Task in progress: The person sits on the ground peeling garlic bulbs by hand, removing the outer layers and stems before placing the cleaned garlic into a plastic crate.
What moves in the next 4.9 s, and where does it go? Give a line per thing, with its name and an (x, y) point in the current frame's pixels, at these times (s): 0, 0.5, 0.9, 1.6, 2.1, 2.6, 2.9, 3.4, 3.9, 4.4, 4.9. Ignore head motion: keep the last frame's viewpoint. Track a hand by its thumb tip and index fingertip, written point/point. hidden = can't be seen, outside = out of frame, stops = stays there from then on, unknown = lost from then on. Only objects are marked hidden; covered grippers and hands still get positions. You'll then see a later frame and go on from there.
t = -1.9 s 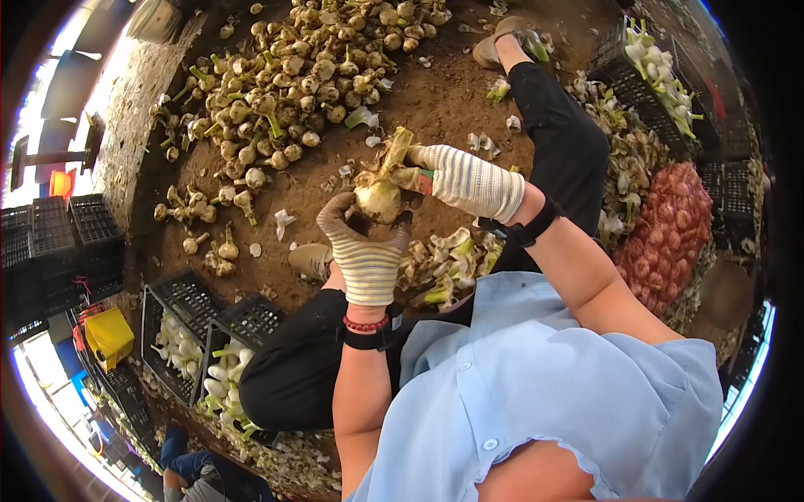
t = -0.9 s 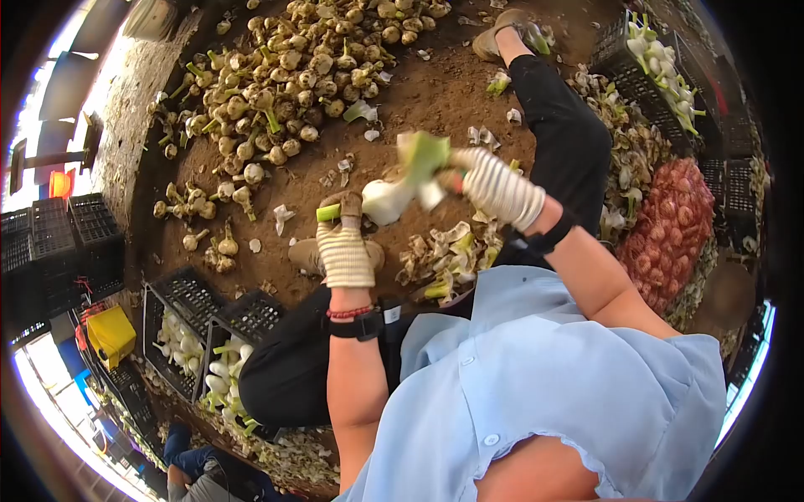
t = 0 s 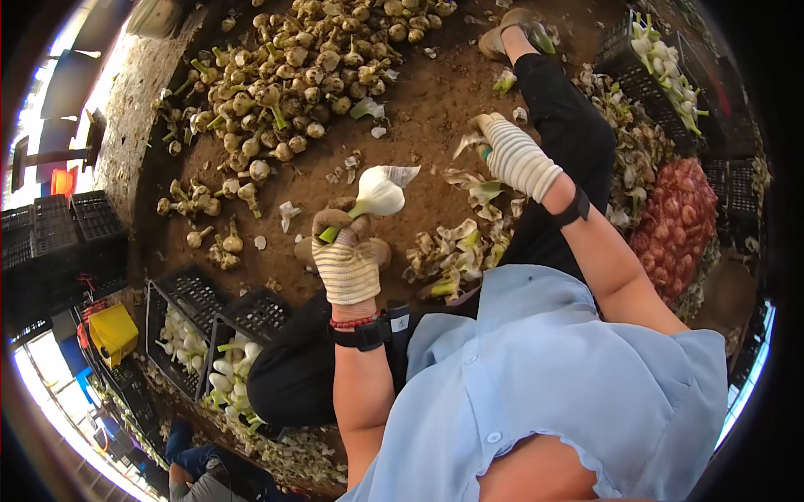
garlic bulb with thick green stem: (379, 192) (361, 192) (344, 195) (350, 209) (377, 220) (404, 231) (406, 216) (402, 225) (379, 226) (399, 231) (397, 231)
small garlic bulb with thin stem: hidden hidden hidden (331, 156) (381, 184) (397, 180) (399, 183) (406, 169) (385, 179) (397, 173) (403, 181)
small knife with green and red handle: (482, 151) (436, 172) (329, 141) (363, 147) (405, 169) (426, 164) (420, 170) (447, 168) (473, 170) (426, 175) (456, 164)
left hand: (364, 221)/(347, 221) (330, 217)/(320, 207) (311, 206)/(333, 201) (334, 177)/(331, 169) (394, 203)/(361, 171) (411, 200)/(378, 167) (411, 201)/(387, 166) (392, 179)/(385, 173) (357, 190)/(353, 183) (392, 210)/(388, 192) (386, 211)/(382, 201)
right hand: (470, 144)/(469, 128) (434, 161)/(410, 140) (320, 151)/(321, 149) (339, 146)/(333, 143) (380, 169)/(374, 162) (413, 168)/(413, 160) (410, 168)/(416, 166) (437, 169)/(428, 161) (465, 161)/(457, 147) (421, 161)/(425, 149) (450, 154)/(447, 138)

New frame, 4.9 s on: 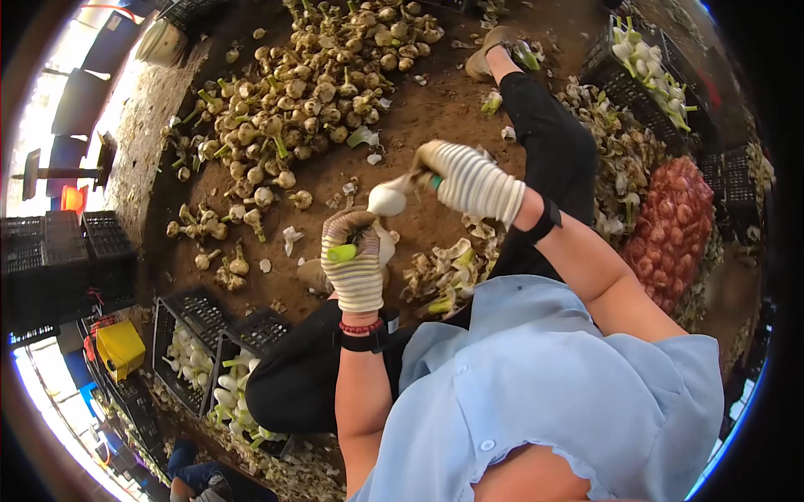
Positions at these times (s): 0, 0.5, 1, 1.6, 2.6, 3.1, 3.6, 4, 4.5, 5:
garlic bulb with thick green stem: (381, 245) (303, 294) (213, 425) hidden hidden hidden hidden hidden hidden hidden
small garlic bulb with thin stem: (386, 200) (282, 235) (212, 407) hidden hidden hidden hidden hidden hidden hidden
large garlic bulb with long green stem: hidden hidden hidden hidden (327, 206) (354, 209) (350, 213) (361, 207) (348, 219) (341, 205)
small knife with green and red handle: (435, 182) hidden hidden hidden (314, 174) (375, 182) (385, 184) (391, 204) (426, 195) (365, 210)
left hand: (371, 227)/(367, 218) (271, 283)/(259, 276) (180, 418)/(186, 412) (229, 258)/(232, 233) (306, 202)/(275, 190) (372, 232)/(324, 193) (359, 225)/(313, 203) (353, 214)/(340, 201) (298, 228)/(299, 226) (339, 235)/(329, 220)
right hand: (429, 173)/(425, 158) (430, 202)/(403, 185) (439, 207)/(424, 199) (443, 257)/(446, 255) (287, 172)/(284, 169) (348, 183)/(338, 178) (370, 190)/(365, 185) (376, 206)/(363, 197) (408, 199)/(392, 184) (363, 202)/(355, 185)

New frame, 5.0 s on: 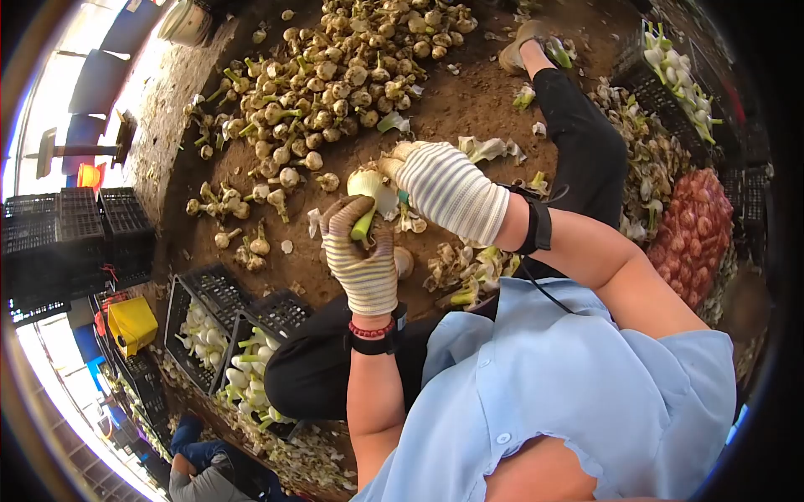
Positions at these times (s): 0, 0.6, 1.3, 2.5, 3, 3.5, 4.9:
large garlic bulb with long green stem: (371, 190) (375, 184) (391, 187) (251, 333) stops
small round garlic bulb: (329, 182) (329, 182) (329, 182) (326, 185) (344, 200) (375, 207) (377, 205)
small knife with green and red handle: (402, 196) (416, 194) (446, 164) (330, 177) (392, 164) (412, 193) (410, 211)
left hand: (375, 220)/(367, 204) (358, 217)/(350, 205) (349, 227)/(342, 224) (298, 240)/(295, 235) (363, 209)/(324, 197) (394, 227)/(356, 212) (374, 224)/(365, 212)
right hand: (401, 187)/(394, 170) (409, 177)/(403, 155) (431, 158)/(406, 124) (326, 180)/(326, 171) (373, 170)/(350, 165) (390, 189)/(383, 178) (404, 207)/(397, 189)

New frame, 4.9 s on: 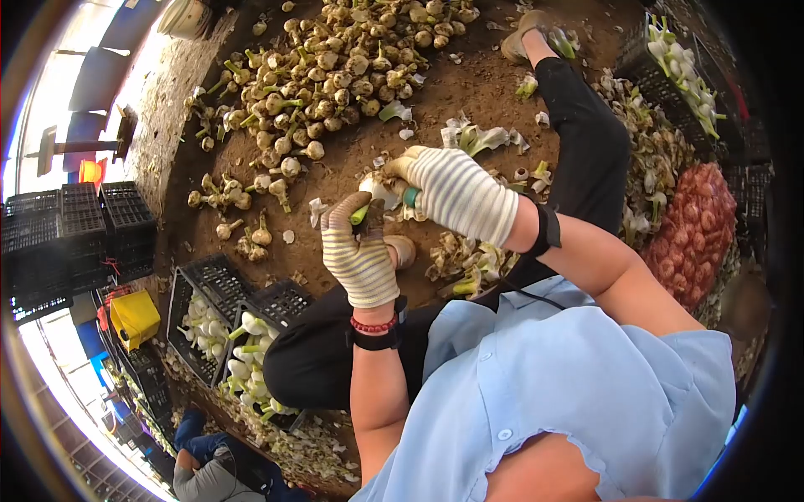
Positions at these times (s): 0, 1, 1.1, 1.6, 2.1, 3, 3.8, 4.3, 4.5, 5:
small round garlic bulb: (378, 192) (382, 194) (384, 191) (389, 193) (384, 193) (380, 190) (453, 76) hidden hidden hidden
small knife with green and red handle: (411, 197) (448, 137) (453, 152) (435, 181) (441, 165) (453, 149) (453, 72) (407, 81) (391, 85) (357, 95)
left hand: (374, 210)/(365, 197) (383, 220)/(370, 216) (382, 219)/(367, 214) (383, 212)/(367, 204) (380, 217)/(369, 212) (373, 217)/(355, 219) (360, 194)/(353, 187) (355, 199)/(350, 190) (352, 197)/(350, 190) (342, 186)/(343, 183)
right hand: (405, 193)/(398, 175) (443, 131)/(443, 121) (442, 144)/(434, 126) (421, 179)/(408, 156) (422, 162)/(422, 147) (447, 145)/(437, 132) (442, 64)/(444, 74) (426, 30)/(424, 32) (388, 107)/(392, 97) (351, 97)/(356, 81)

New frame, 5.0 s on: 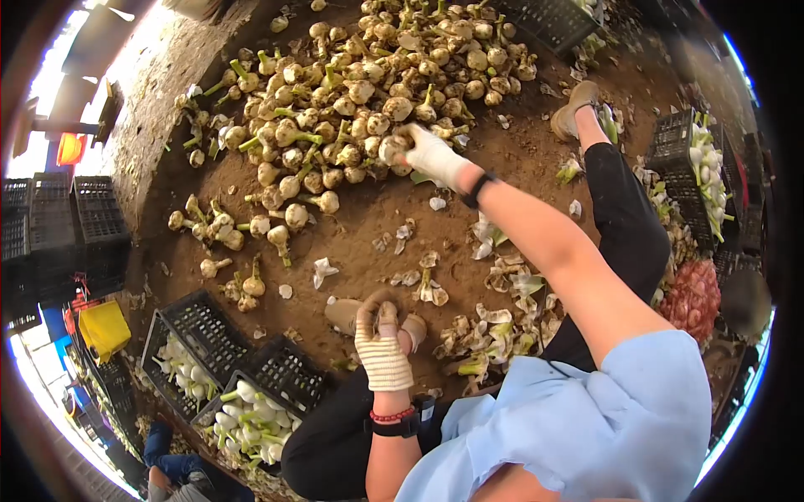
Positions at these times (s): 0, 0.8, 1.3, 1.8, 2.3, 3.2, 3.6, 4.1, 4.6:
plump garlic bulb with pale green stem: (394, 149) (451, 375) (465, 372) (480, 350) (466, 349) (485, 336) (414, 350) (455, 337) (498, 370)
garlic bulb with slender stem: hidden hidden hidden hidden hidden hidden (412, 168) (436, 260) (516, 338)
small knife with green and red handle: (401, 158) (490, 356) (512, 351) (533, 352) (524, 345) (508, 332) (496, 281) (479, 222) (548, 325)
left hand: (390, 306)/(385, 293) (484, 383)/(436, 362) (488, 392)/(434, 343) (436, 347)/(445, 321) (440, 364)/(430, 341) (472, 362)/(443, 342) (388, 320)/(399, 325) (458, 307)/(418, 271) (518, 350)/(511, 330)
right hand: (395, 162)/(400, 138) (471, 364)/(454, 343) (504, 358)/(495, 343) (518, 358)/(502, 340) (530, 283)/(527, 261) (506, 327)/(483, 294) (412, 180)/(412, 159) (461, 227)/(449, 223) (540, 328)/(523, 309)

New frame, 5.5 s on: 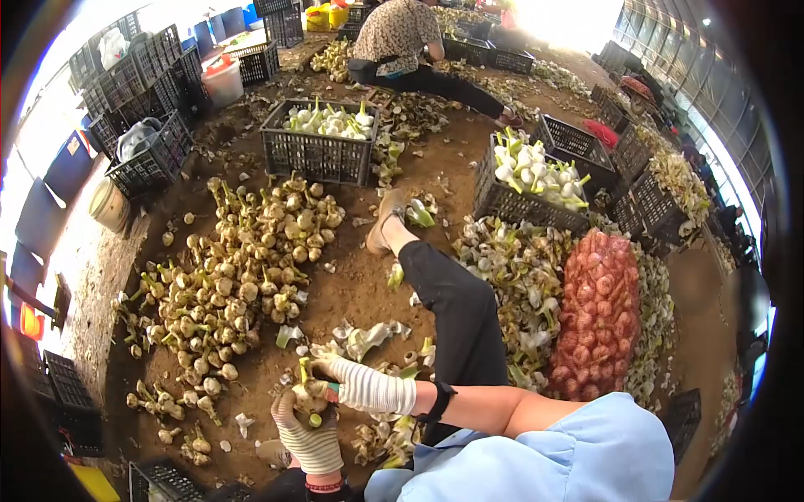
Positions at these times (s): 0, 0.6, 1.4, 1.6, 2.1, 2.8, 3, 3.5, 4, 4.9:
plump garlic bulb with pale green stem: (315, 420) (304, 423) (312, 430) (312, 432) (297, 436) (309, 436) (295, 426) (319, 412) (288, 416) hidden
garlic bulb with slender stem: (310, 393) (298, 401) (301, 397) (305, 395) (288, 399) (301, 400) (285, 391) (329, 324) hidden hidden
small knife with green and red handle: (332, 390) (327, 388) (332, 404) (346, 383) (321, 404) (345, 376) (349, 400) (330, 348) (316, 305) (268, 417)
left hand: (326, 406)/(293, 395) (323, 410)/(282, 396) (288, 403)/(285, 397) (284, 406)/(284, 400) (304, 416)/(290, 407) (296, 420)/(292, 414) (282, 407)/(276, 401) (306, 391)/(288, 380) (256, 404)/(269, 395) outside/(181, 487)
right hand: (312, 390)/(305, 373) (311, 392)/(296, 373) (324, 403)/(313, 391) (329, 383)/(319, 377) (311, 397)/(302, 381) (336, 373)/(309, 354) (352, 400)/(338, 396) (320, 322)/(308, 321) (319, 312)/(310, 302) (255, 417)/(250, 437)

